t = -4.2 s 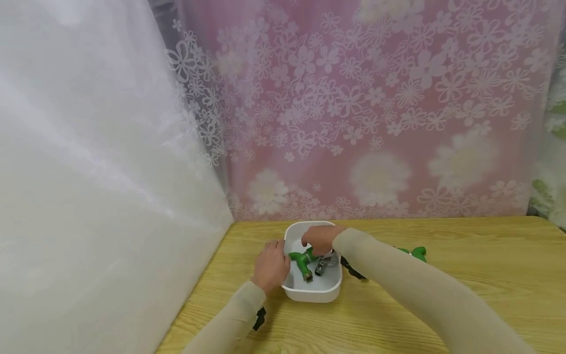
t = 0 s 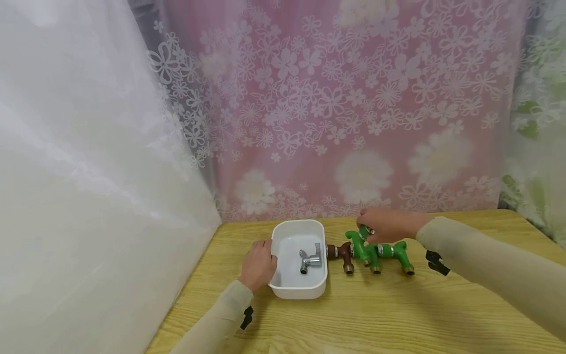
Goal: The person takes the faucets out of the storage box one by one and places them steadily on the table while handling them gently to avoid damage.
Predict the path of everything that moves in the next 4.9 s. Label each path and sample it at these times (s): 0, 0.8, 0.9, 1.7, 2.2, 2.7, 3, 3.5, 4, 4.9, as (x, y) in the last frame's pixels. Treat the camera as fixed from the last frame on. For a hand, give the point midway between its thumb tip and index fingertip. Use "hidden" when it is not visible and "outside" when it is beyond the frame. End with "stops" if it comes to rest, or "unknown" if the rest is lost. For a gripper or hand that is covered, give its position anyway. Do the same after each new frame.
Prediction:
green faucet: (359, 243) (399, 242) (403, 242) (429, 240) (438, 244) (436, 248) (437, 253) (438, 257) stops
right hand: (367, 237) (404, 233) (409, 234) (432, 232) (433, 236) (431, 241) (427, 244) (421, 243) (415, 244) (417, 247)

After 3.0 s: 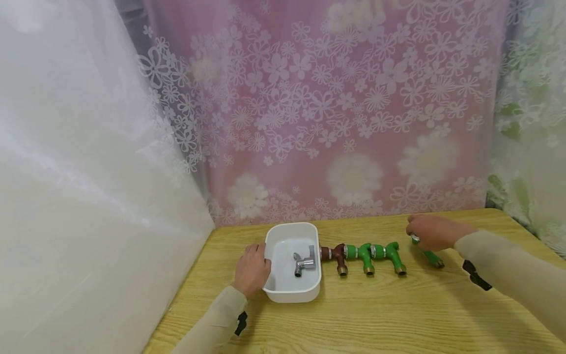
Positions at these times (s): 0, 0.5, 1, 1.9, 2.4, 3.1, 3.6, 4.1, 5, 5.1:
green faucet: (427, 253) (428, 257) (429, 261) (427, 260) (424, 257) (424, 259) (424, 258) (412, 246) stops
right hand: (417, 244) (412, 243) (406, 244) (408, 247) (417, 251) (416, 252) (416, 252) (407, 244) (353, 246) (346, 245)

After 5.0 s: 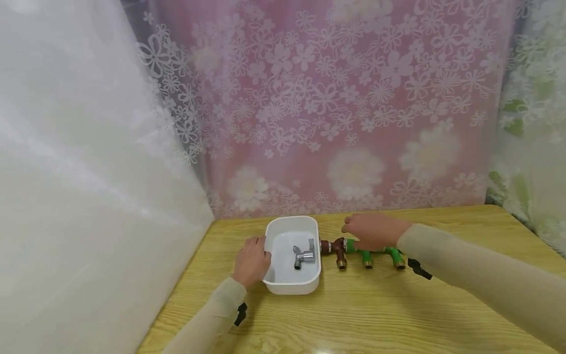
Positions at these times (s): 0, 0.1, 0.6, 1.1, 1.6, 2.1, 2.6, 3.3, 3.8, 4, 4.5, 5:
right hand: (353, 241) (346, 240) (319, 241) (311, 242) (309, 242) (309, 249) (312, 252) (316, 255) (316, 255) (314, 252) (310, 250) (308, 250)

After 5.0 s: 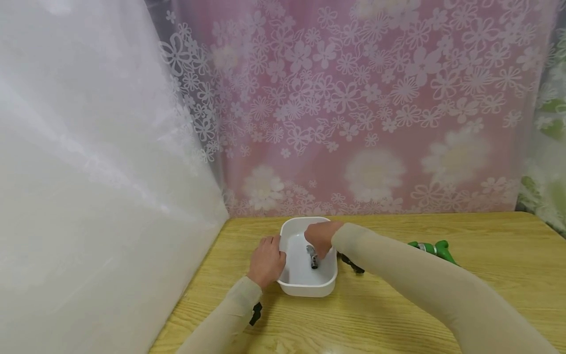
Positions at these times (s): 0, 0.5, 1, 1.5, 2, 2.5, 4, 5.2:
silver metal faucet: (314, 256) (314, 256) (314, 257) (315, 260) (310, 261) (308, 260) (306, 257) (321, 244)
right hand: (324, 253) (324, 254) (319, 252) (313, 255) (303, 259) (302, 257) (308, 259) (326, 248)

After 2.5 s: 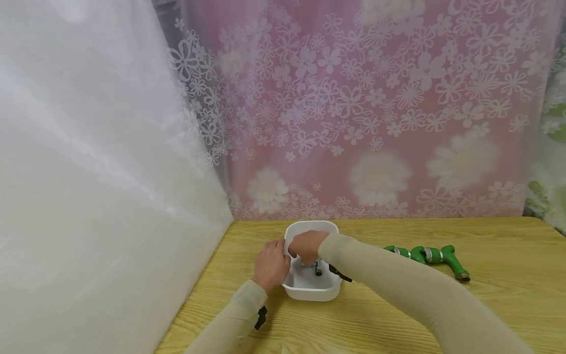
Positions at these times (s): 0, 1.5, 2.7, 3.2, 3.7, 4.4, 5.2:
silver metal faucet: (312, 264) (311, 260) (326, 247) (346, 245) (369, 242) (406, 240) (447, 246)
right hand: (306, 261) (312, 262) (331, 251) (349, 247) (372, 244) (407, 243) (444, 246)

